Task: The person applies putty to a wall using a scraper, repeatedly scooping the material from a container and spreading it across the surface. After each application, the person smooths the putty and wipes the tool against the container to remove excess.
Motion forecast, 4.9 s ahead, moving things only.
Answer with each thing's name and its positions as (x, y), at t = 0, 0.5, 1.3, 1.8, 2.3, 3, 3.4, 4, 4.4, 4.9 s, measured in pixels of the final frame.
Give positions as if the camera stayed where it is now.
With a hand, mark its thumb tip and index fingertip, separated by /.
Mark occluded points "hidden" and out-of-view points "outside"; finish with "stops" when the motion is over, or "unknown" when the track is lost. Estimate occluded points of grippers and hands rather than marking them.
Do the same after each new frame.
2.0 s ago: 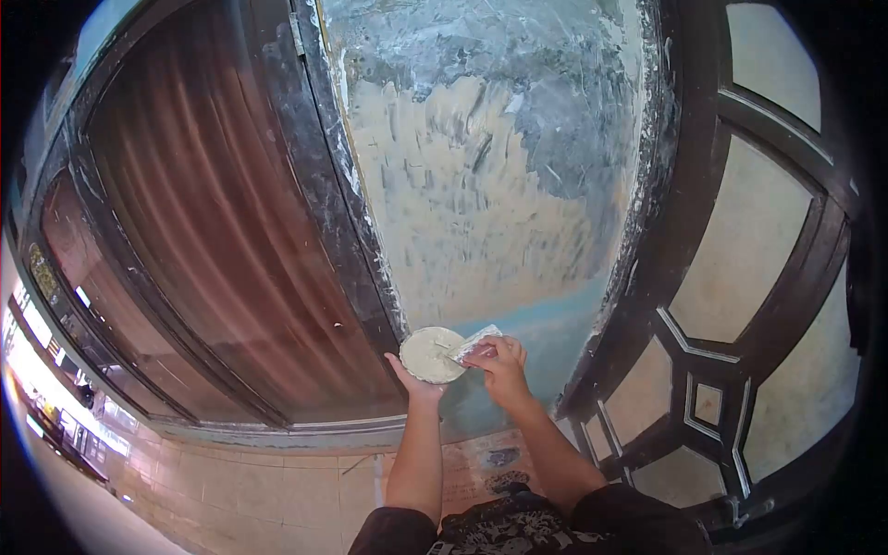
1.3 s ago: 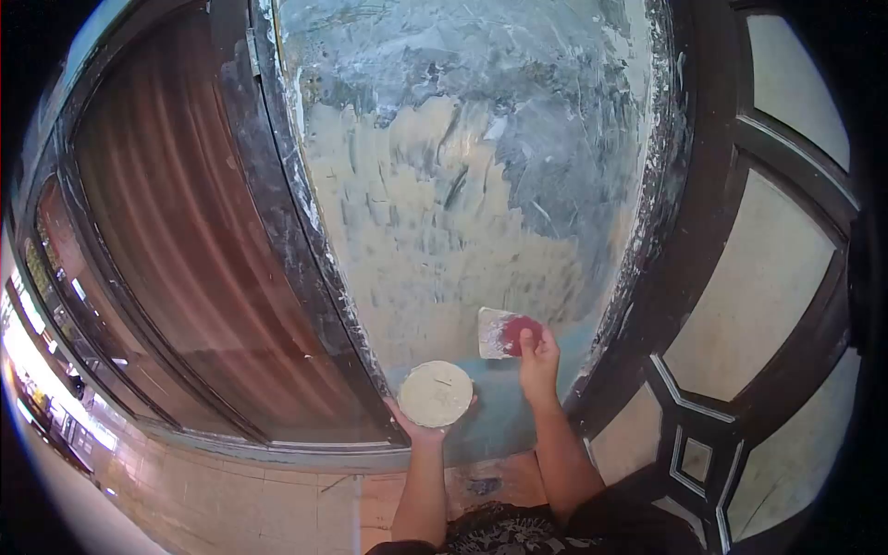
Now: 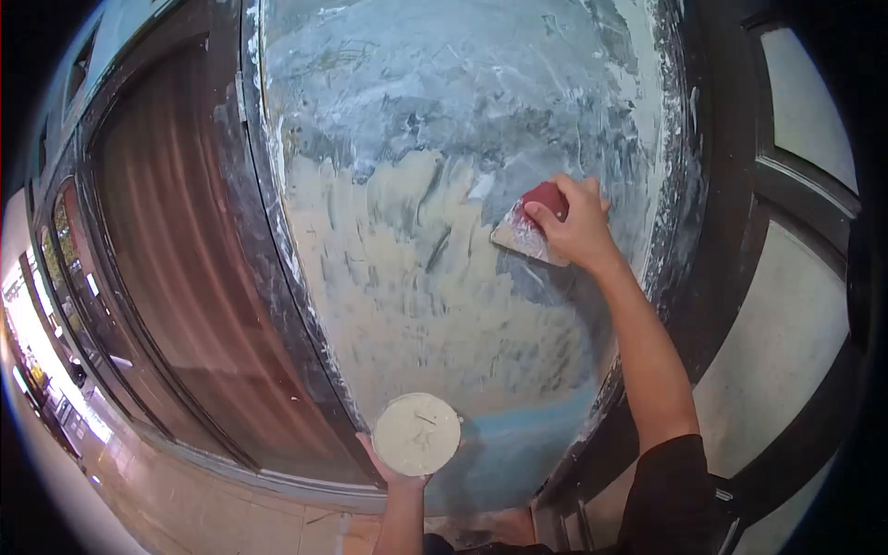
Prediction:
round container of putty: (416, 434) hidden hidden (419, 441) (418, 440) (415, 439) (411, 434) (407, 410) (409, 407) (414, 407)
red putty scraper: (533, 223) (531, 223) (532, 219) (528, 217) (535, 212) (537, 225) (530, 207) (471, 337) (481, 350) (477, 376)
right hand: (527, 210)/(543, 195) (527, 207)/(542, 191) (534, 197)/(551, 187) (532, 196)/(549, 187) (535, 194)/(555, 183) (539, 206)/(557, 194) (529, 186)/(550, 175) (502, 359)/(482, 353) (506, 396)/(483, 383) (500, 420)/(473, 406)

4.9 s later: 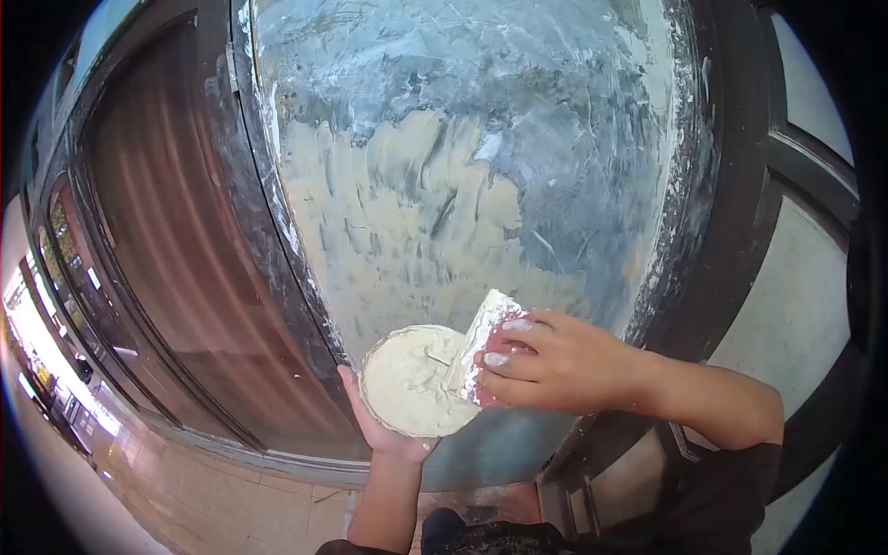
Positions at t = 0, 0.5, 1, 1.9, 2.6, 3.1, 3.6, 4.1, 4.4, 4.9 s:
round container of putty: (420, 382) (428, 386) (418, 393) (408, 400) (411, 396) (412, 394) (411, 393) (417, 388) (431, 377) (438, 380)
red putty scraper: (488, 347) (487, 351) (556, 232) (550, 220) (550, 216) (544, 238) (545, 243) (512, 281) (501, 326) (487, 343)
left hand: (341, 370)/(409, 335) (345, 372)/(416, 338) (332, 377)/(409, 341) (322, 387)/(393, 347) unknown
right hand: (513, 394)/(485, 380) (521, 379)/(500, 367) (575, 219)/(580, 210) (562, 201)/(573, 198) (563, 201)/(570, 196) (555, 224)/(563, 215) (556, 229)/(564, 221) (554, 289)/(534, 274) (533, 358)/(509, 343) (515, 375)/(496, 362)

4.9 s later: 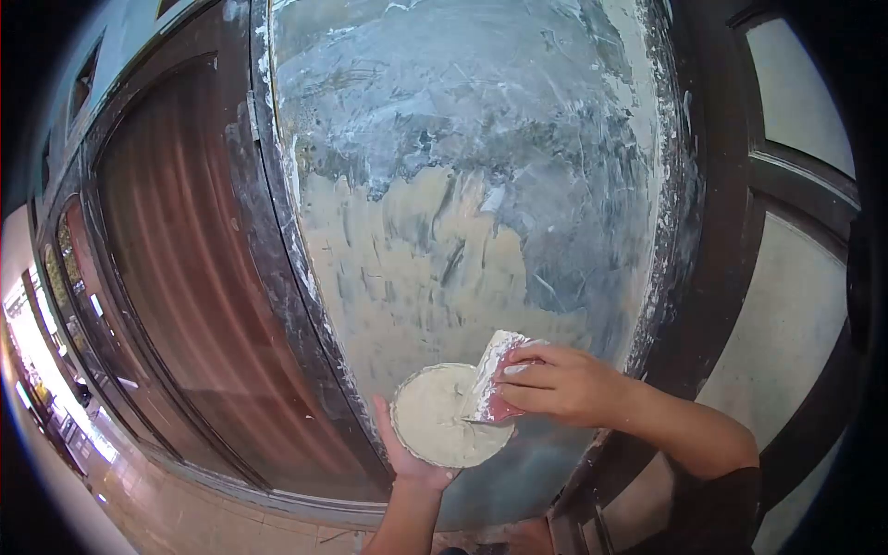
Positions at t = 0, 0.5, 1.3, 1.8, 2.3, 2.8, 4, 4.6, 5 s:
round container of putty: (452, 415) (459, 414) (450, 409) (455, 413) (484, 430) (499, 443) hidden (465, 449) (464, 449)
red putty scraper: (498, 377) (494, 379) (485, 370) (496, 350) (565, 288) (567, 283) (556, 283) (560, 253) (574, 269)
left hand: (373, 398)/(451, 371) (383, 394)/(451, 373) (379, 384)/(445, 367) (382, 390)/(447, 372) (414, 414)/(473, 392) (437, 446)/(483, 412) unknown
right hand: (525, 405)/(507, 394) (522, 397)/(502, 386) (518, 392)/(496, 376) (529, 371)/(513, 353) (581, 278)/(584, 279) (575, 271)/(580, 265) (568, 270)/(570, 264) (569, 239)/(576, 234) (583, 259)/(587, 253)

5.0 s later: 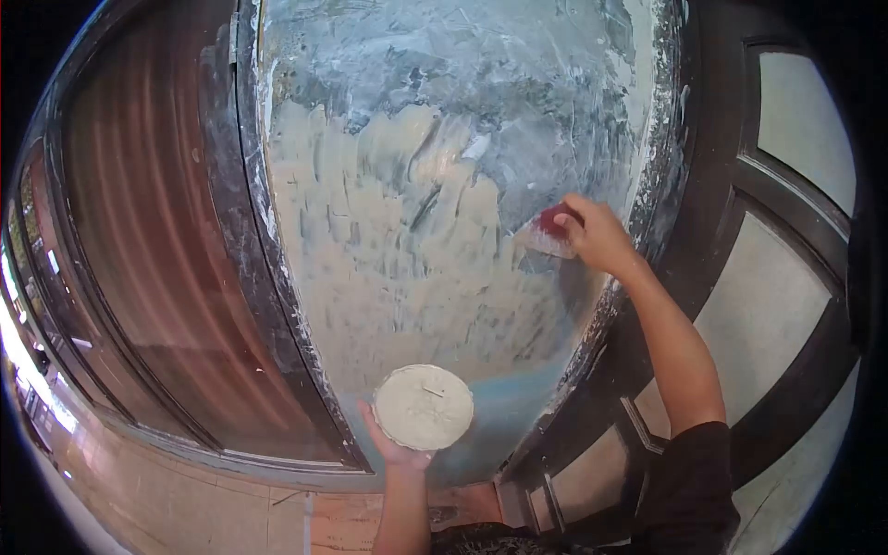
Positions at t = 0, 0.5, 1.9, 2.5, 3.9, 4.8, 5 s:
round container of putty: (423, 408) (428, 408) (427, 412) (397, 407) hidden (413, 419) (410, 419)
red putty scraper: (549, 230) (549, 225) (477, 314) (466, 339) (438, 355) (556, 250) (556, 256)
left hand: (356, 405)/(403, 375) (364, 402)/(410, 374) (353, 402)/(409, 371) (318, 411)/(368, 369) unknown
right hand: (560, 221)/(565, 216) (559, 211)/(568, 209) (489, 307)/(487, 301) (487, 377)/(469, 368) (463, 396)/(439, 385) (569, 235)/(570, 225) (568, 242)/(569, 233)

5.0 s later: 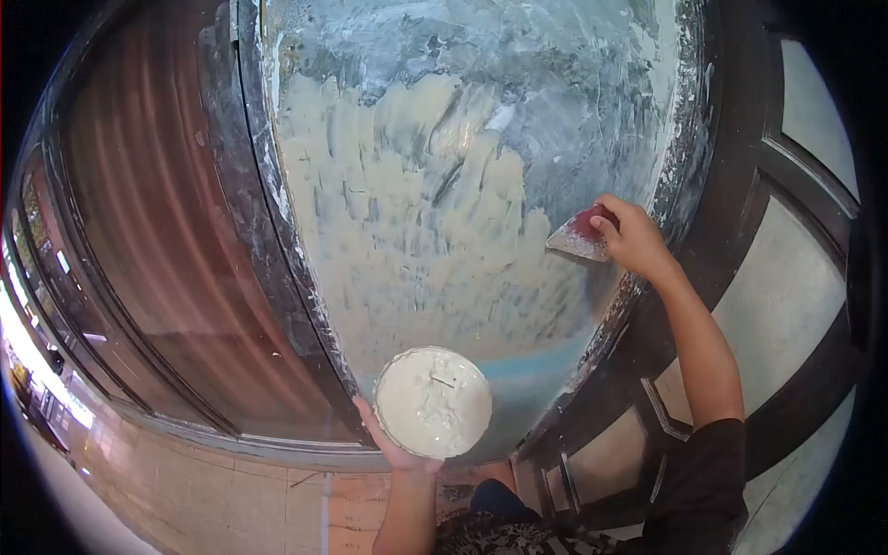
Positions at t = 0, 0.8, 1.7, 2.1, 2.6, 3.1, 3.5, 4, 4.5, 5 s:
round container of putty: (433, 402) (436, 400) (427, 406) (429, 408) (438, 405) (439, 403) (449, 394) (463, 393) (466, 395) (469, 397)
red putty scraper: (583, 233) (587, 233) (583, 240) (584, 238) (587, 250) (581, 257) (542, 278) (519, 323) (507, 329) (504, 331)
left hand: (351, 403)/(406, 363) (357, 399)/(410, 360) (352, 405)/(408, 365) (351, 408)/(400, 369) (361, 401)/(414, 364) (362, 399)/(414, 364) (371, 387)/(429, 350) (377, 382)/(442, 345) (383, 381)/(446, 347) unknown
right hand: (594, 218)/(596, 209) (599, 219)/(601, 211) (597, 226)/(598, 218) (599, 224)/(600, 217) (599, 235)/(601, 228) (593, 245)/(595, 237) (576, 282)/(565, 274) (535, 362)/(523, 350) (525, 369)/(509, 358) (525, 365)/(512, 354)

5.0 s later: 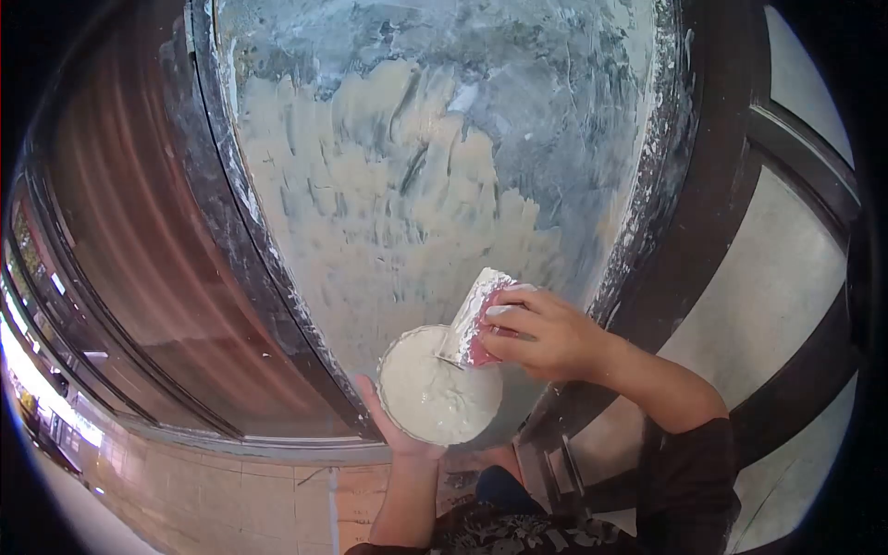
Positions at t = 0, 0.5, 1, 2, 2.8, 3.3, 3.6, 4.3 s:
round container of putty: (451, 389) (453, 390) (455, 379) (471, 353) (462, 364) stops
red putty scraper: (479, 321) (480, 327) (490, 308) (576, 217) (575, 216) (576, 220) (571, 232) (575, 227)
right hand: (504, 354)/(489, 344) (500, 363)/(487, 351) (513, 338)/(499, 324) (595, 209)/(595, 203) (595, 213)/(597, 205) (592, 214)/(593, 209) (589, 227)/(591, 221) (592, 211)/(596, 211)

